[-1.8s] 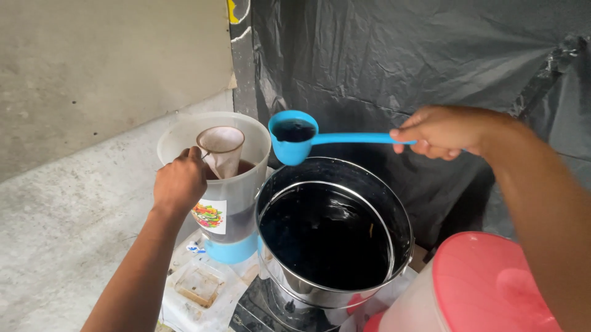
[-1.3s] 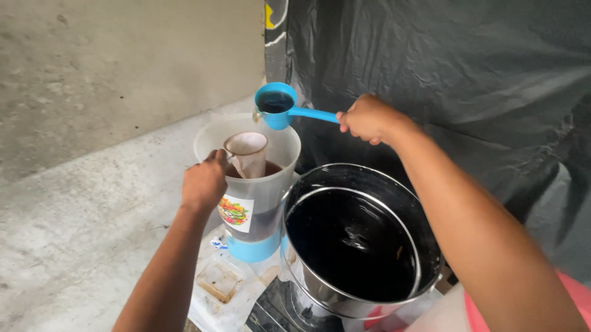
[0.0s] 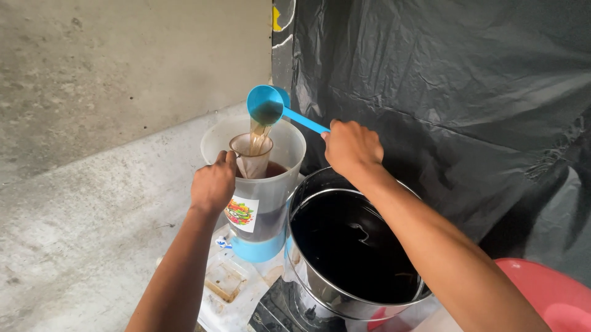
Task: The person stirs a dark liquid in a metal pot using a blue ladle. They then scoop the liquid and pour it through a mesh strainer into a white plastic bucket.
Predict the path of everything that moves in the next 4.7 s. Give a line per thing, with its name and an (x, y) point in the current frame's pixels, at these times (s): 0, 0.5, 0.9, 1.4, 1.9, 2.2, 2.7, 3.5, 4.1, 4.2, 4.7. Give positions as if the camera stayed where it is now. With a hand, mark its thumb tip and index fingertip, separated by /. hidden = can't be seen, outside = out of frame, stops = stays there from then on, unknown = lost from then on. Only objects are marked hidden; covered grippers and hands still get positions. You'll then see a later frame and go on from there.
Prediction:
blue plastic ladle: (285, 112) (281, 101) (278, 107) (353, 165) (357, 222) (348, 230) (351, 241) (376, 205) (344, 123) (329, 116) (293, 113)
right hand: (327, 134)/(337, 131) (330, 135)/(338, 121) (329, 151)/(330, 140) (443, 184)/(450, 196) (419, 250)/(429, 269) (408, 254)/(416, 259) (412, 251)/(414, 248) (457, 218)/(458, 225) (415, 131)/(418, 143) (392, 125)/(394, 134) (337, 127)/(342, 128)

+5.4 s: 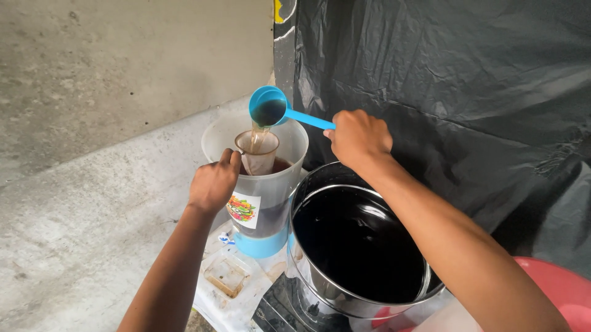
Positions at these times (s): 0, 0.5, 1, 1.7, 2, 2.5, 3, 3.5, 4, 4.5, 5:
blue plastic ladle: (289, 113) (287, 111) (284, 103) (328, 88) (364, 144) (374, 209) (361, 226) (362, 227) (377, 174) (322, 105) (295, 111)
cloth mesh strainer with wire handle: (257, 151) (256, 150) (255, 150) (253, 145) (249, 139) (246, 128) (246, 135) (249, 134) (252, 143) stops
left hand: (225, 170)/(232, 168) (224, 170)/(231, 167) (224, 170)/(231, 165) (220, 165)/(226, 161) (212, 160)/(219, 157) (217, 144)/(213, 144) (216, 149)/(213, 150) (216, 153)/(215, 150) (211, 167)/(219, 161) (223, 161)/(226, 160) (217, 167)/(224, 162)
right hand: (333, 133)/(339, 127) (333, 135)/(339, 127) (336, 134)/(340, 123) (397, 124)/(401, 121) (457, 165)/(455, 166) (441, 229)/(448, 223) (423, 244)/(429, 242) (432, 231)/(439, 233) (474, 183)/(475, 197) (380, 117)/(385, 122) (340, 125)/(348, 127)

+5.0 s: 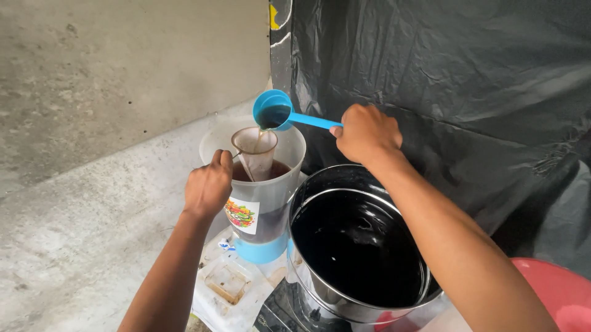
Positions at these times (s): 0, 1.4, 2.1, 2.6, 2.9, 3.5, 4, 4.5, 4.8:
blue plastic ladle: (293, 117) (294, 105) (307, 124) (274, 159) (255, 158) (246, 164) (259, 162) (266, 164) (268, 164)
cloth mesh strainer with wire handle: (255, 150) (250, 143) (238, 119) (247, 108) (255, 107) (252, 110) (246, 112) (246, 116) (247, 120)
left hand: (217, 174)/(224, 170) (221, 157)/(219, 157) (208, 132)/(208, 124) (213, 126)/(217, 114) (225, 114)/(226, 102) (224, 116)/(226, 106) (216, 117)/(215, 112) (210, 128)/(212, 121) (214, 130)/(216, 124)
right hand: (338, 130)/(346, 132) (343, 140)/(348, 137) (359, 155)/(366, 163) (340, 186)/(335, 179) (312, 189)/(306, 178) (295, 193)/(287, 195) (306, 186)/(302, 192) (312, 182)/(310, 191) (313, 181)/(311, 191)

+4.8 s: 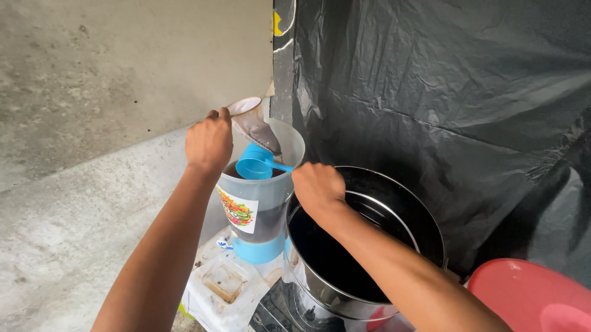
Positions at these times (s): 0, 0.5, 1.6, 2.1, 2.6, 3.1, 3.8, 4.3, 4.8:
blue plastic ladle: (270, 163) (274, 161) (272, 148) (273, 149) (273, 150) (276, 149) (275, 145) stops
left hand: (218, 129)/(221, 124) (217, 135)/(221, 130) (214, 138)/(217, 131) (215, 143)/(219, 135) (215, 143)/(219, 137) (216, 149)/(220, 141) (219, 148)/(224, 143) (223, 151)/(227, 148) (223, 152)/(227, 149)
right hand: (312, 181)/(310, 190) (312, 179)/(310, 188) (313, 165)/(312, 167) (313, 164)/(313, 169) (315, 165)/(313, 171) (318, 164)/(315, 166) (323, 161)/(318, 158) (323, 160)/(322, 157) (318, 158)/(320, 153)

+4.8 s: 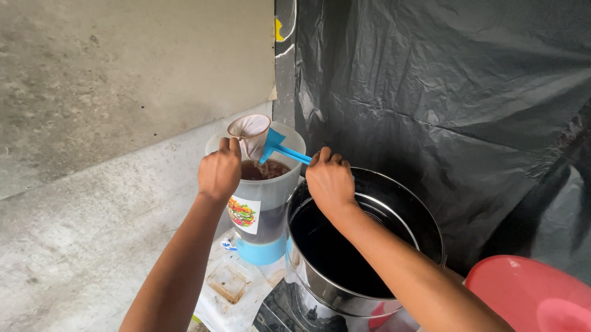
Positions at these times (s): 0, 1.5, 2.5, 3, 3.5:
left hand: (228, 156)/(232, 153) (226, 157)/(230, 154) (228, 164)/(226, 166) (228, 169)/(228, 170) (230, 168)/(230, 168)

